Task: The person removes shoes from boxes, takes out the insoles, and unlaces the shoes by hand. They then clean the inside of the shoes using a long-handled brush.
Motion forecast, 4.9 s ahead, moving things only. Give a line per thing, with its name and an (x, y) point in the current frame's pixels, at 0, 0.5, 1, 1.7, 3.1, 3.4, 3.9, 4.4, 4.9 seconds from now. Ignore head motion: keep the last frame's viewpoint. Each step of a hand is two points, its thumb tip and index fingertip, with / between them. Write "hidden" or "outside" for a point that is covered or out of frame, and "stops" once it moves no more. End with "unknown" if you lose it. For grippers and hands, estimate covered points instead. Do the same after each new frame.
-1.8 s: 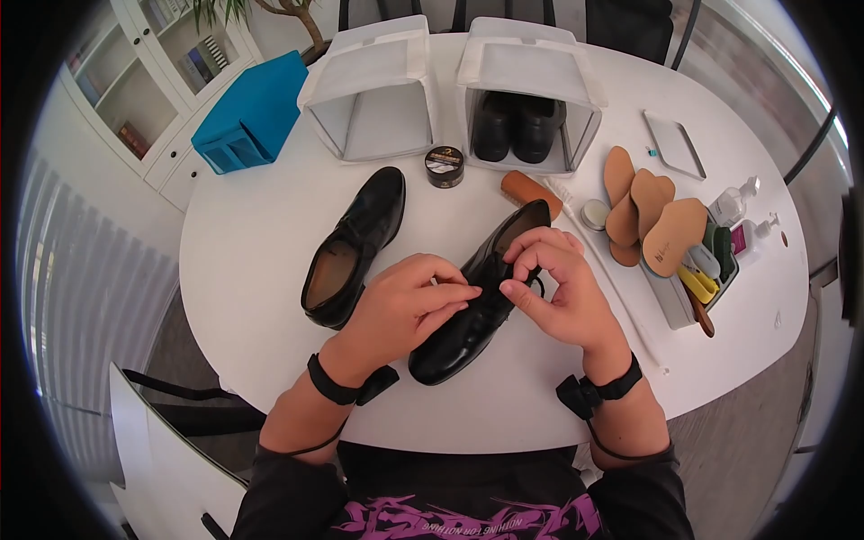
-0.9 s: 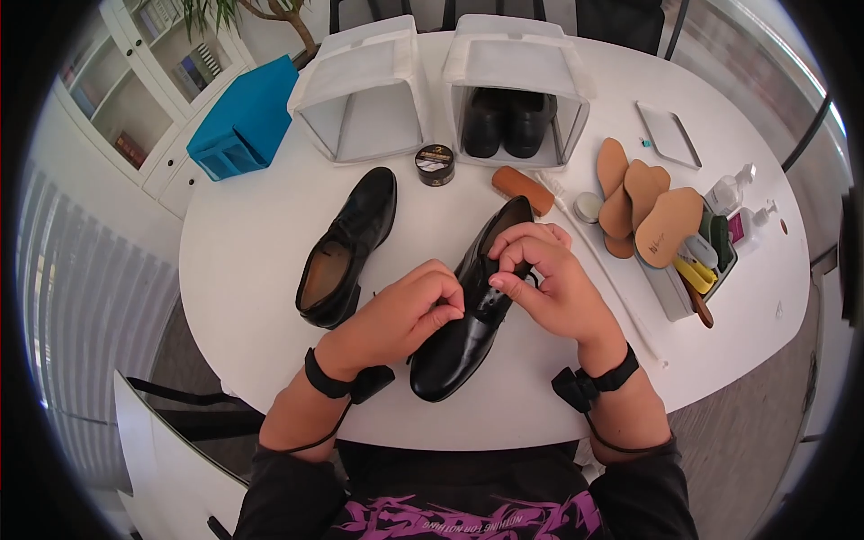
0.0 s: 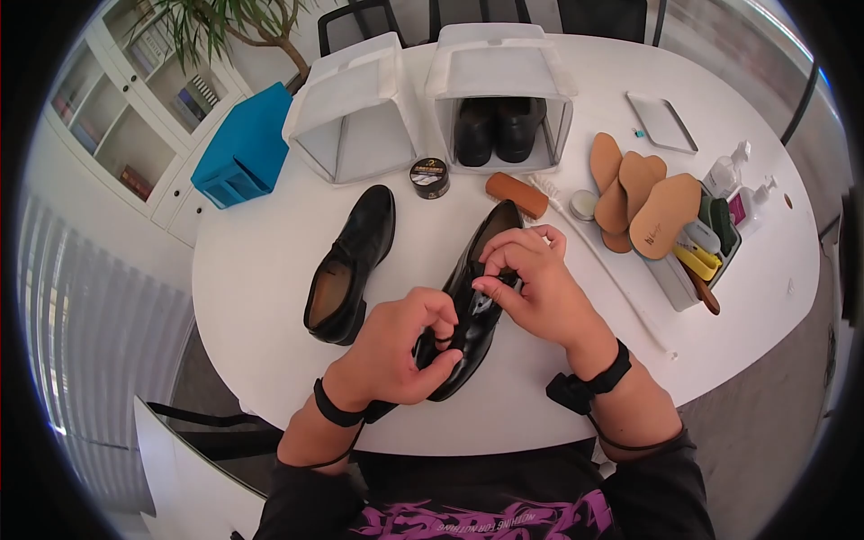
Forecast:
black leather dress shoe: (471, 300) (468, 291) (481, 276) (474, 276) (471, 293) (471, 297) (477, 293) (475, 294) (483, 290)
black shoelace: (443, 337) (429, 324) (421, 313) (387, 291) (449, 285) (417, 289) (453, 290) (392, 270) (215, 314)
left hand: (455, 353)/(455, 330) (441, 340)/(422, 341) (429, 335)/(420, 331) (349, 271)/(344, 288) (438, 297)/(436, 294) (399, 283)/(402, 288) (453, 306)/(448, 299) (323, 241)/(345, 242) (163, 306)/(167, 315)
right hand: (480, 288)/(497, 281) (481, 282)/(498, 277) (498, 257)/(512, 255) (500, 262)/(516, 260) (488, 289)/(506, 281) (491, 289)/(508, 283) (495, 288)/(508, 279) (502, 290)/(516, 282) (513, 283)/(528, 276)

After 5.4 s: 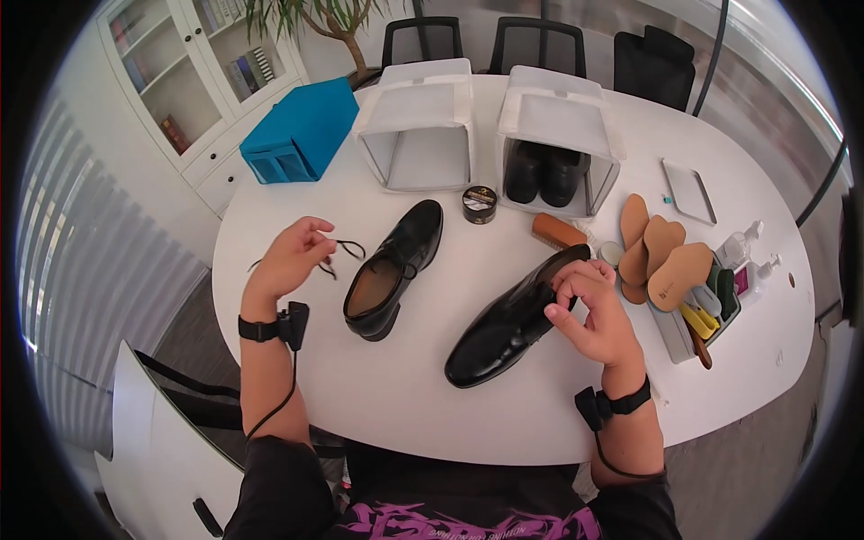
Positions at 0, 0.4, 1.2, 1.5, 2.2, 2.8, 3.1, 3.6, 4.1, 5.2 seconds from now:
black leather dress shoe: (516, 319) (513, 319) (518, 323) (556, 281) (406, 232) (417, 230) stops
black leather dress shoe: (393, 269) (396, 267) (431, 315) (437, 324) (457, 338) (485, 350) (495, 348) stops
black shoelace: (400, 259) (400, 259) (437, 309) (446, 323) (446, 353) (489, 332) (497, 328) (498, 323) (496, 325) (490, 330)
left hand: (331, 243)/(334, 236) (383, 276)/(388, 248) (421, 314)/(422, 292) (427, 326)/(434, 301) (447, 386)/(435, 349) (428, 318)/(452, 330) (446, 308)/(470, 322) (471, 332)/(486, 312) (489, 338)/(490, 324) (491, 341)/(487, 307)
right hand: (546, 319)/(568, 311) (544, 316)/(566, 309) (553, 320)/(554, 306) (604, 259)/(602, 242) (406, 212)/(408, 204) (514, 340)/(509, 323) (513, 335)/(518, 321) (533, 317)/(541, 298) (517, 322)/(521, 296) (504, 343)/(508, 317)

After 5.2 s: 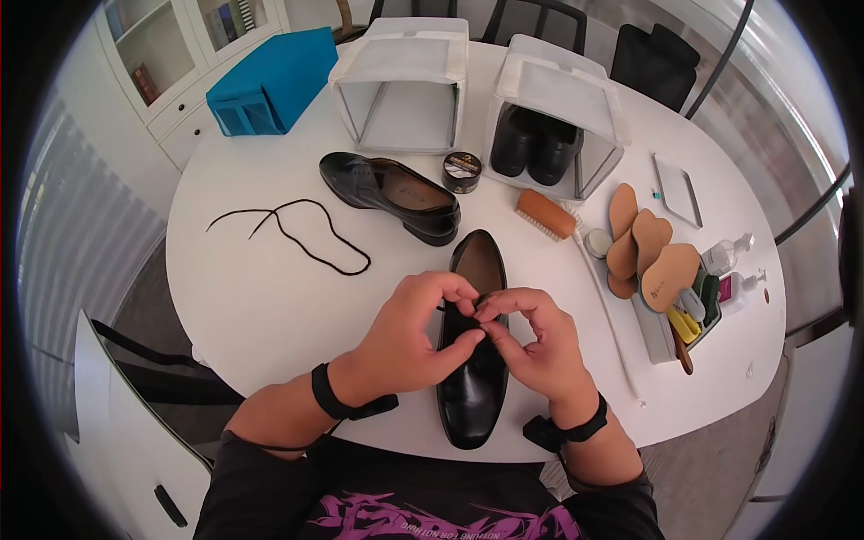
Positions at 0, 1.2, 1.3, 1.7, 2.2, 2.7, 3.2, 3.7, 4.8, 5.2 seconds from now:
left hand: (471, 330)/(470, 291) (446, 296)/(436, 263) (440, 289)/(428, 259) (452, 322)/(454, 251) (457, 335)/(456, 266) (458, 336)/(451, 272) (455, 330)/(446, 278) (447, 297)/(452, 289) (445, 292)/(443, 274) (453, 306)/(447, 281)
right hand: (484, 332)/(492, 304) (509, 316)/(520, 294) (513, 316)/(522, 294) (521, 290)/(525, 280) (495, 308)/(509, 283) (474, 321)/(481, 307) (483, 307)/(488, 305) (486, 305)/(489, 305) (507, 296)/(513, 288) (514, 296)/(522, 288)

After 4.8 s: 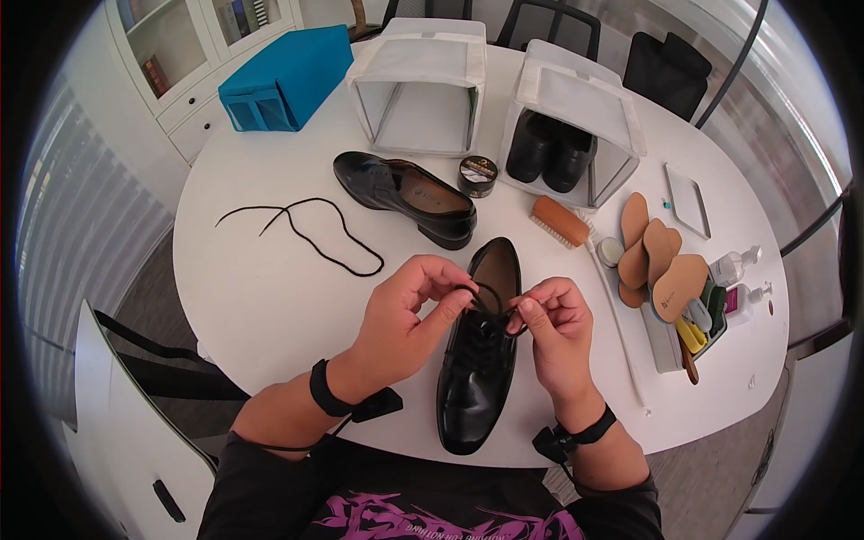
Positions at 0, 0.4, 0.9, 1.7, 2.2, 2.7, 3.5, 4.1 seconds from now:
black shoelace: (489, 315) (490, 314) (494, 312) (492, 314) (435, 300) (493, 311) (489, 322) (491, 326)
left hand: (463, 297)/(461, 280) (470, 311)/(465, 287) (475, 335)/(485, 319) (476, 320)/(478, 312) (317, 226)/(324, 216) (456, 317)/(449, 301) (478, 330)/(481, 317) (476, 335)/(472, 322)
right hand: (523, 303)/(530, 295) (530, 303)/(539, 295) (513, 311)/(522, 299) (503, 328)/(502, 292) (500, 326)/(494, 316) (578, 288)/(568, 277) (495, 333)/(524, 269) (491, 339)/(513, 281)

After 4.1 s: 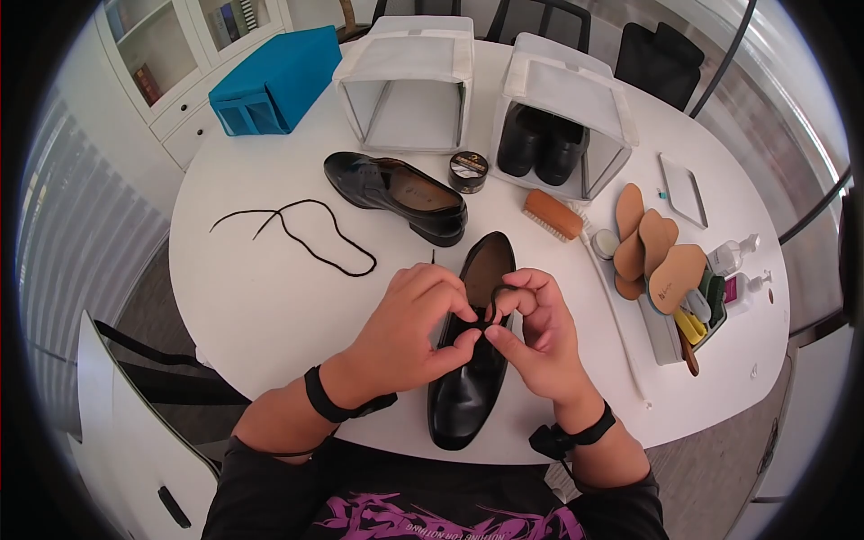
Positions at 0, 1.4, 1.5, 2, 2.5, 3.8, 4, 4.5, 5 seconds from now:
black leather dress shoe: (474, 343) (460, 346) (460, 346) (460, 343) (484, 352) (461, 335) stops
black shoelace: (483, 323) (464, 329) (464, 333) (466, 332) (496, 354) (490, 351) (519, 329) (466, 332) (474, 338)
left hand: (469, 332)/(464, 319) (441, 332)/(451, 322) (441, 339)/(451, 330) (447, 338)/(448, 330) (477, 370)/(480, 342) (437, 328)/(452, 311) (437, 329)/(450, 311) (443, 328)/(451, 311) (441, 324)/(439, 307)
right hand: (484, 336)/(505, 277) (479, 350)/(476, 335) (479, 350)/(475, 340) (472, 347)/(473, 334) (504, 361)/(493, 337) (500, 350)/(484, 347) (593, 267)/(583, 247) (472, 343)/(476, 336) (476, 351)/(481, 341)

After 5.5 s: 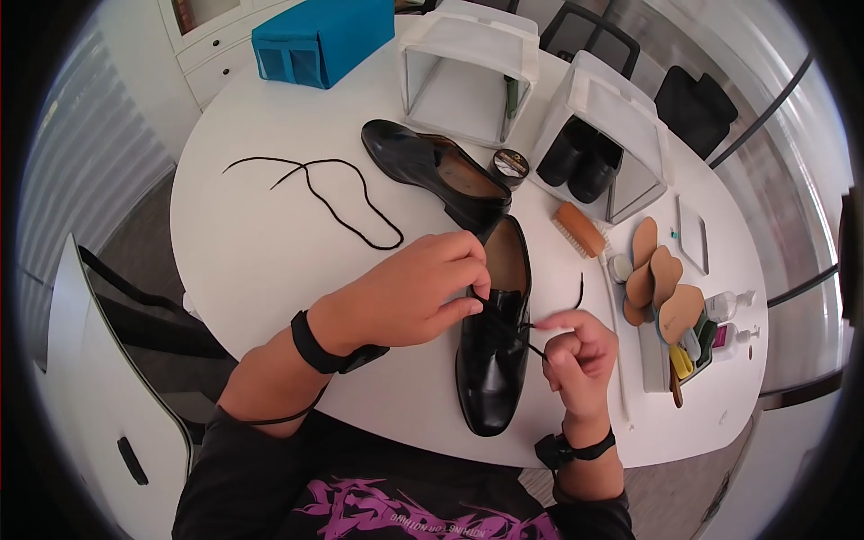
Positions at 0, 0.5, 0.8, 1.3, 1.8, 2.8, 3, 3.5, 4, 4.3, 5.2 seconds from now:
black leather dress shoe: (494, 327) (489, 324) (493, 324) (497, 321) (498, 320) (503, 322) (500, 326) (521, 310) (533, 310) (530, 310) (511, 309)
black shoelace: (524, 339) (528, 338) (521, 342) (543, 315) (510, 322) (509, 321) (493, 339) (481, 291) (523, 312) (523, 310) (517, 314)
left hand: (472, 310)/(475, 298) (468, 301)/(471, 289) (471, 304)/(475, 294) (472, 299)/(484, 289) (484, 326)/(488, 319) (493, 330)/(493, 312) (482, 332)/(471, 321) (336, 168)/(326, 188) (498, 314)/(524, 299) (498, 311)/(518, 297) (481, 318)/(505, 267)
right hand: (535, 358)/(544, 330) (595, 375)/(598, 386) (529, 356)/(553, 383) (620, 283)/(603, 275) (521, 323)/(522, 293) (531, 320)/(540, 310) (533, 331)/(541, 320) (557, 313)/(565, 306) (539, 321)/(549, 312) (536, 314)/(547, 305) (537, 336)/(553, 325)

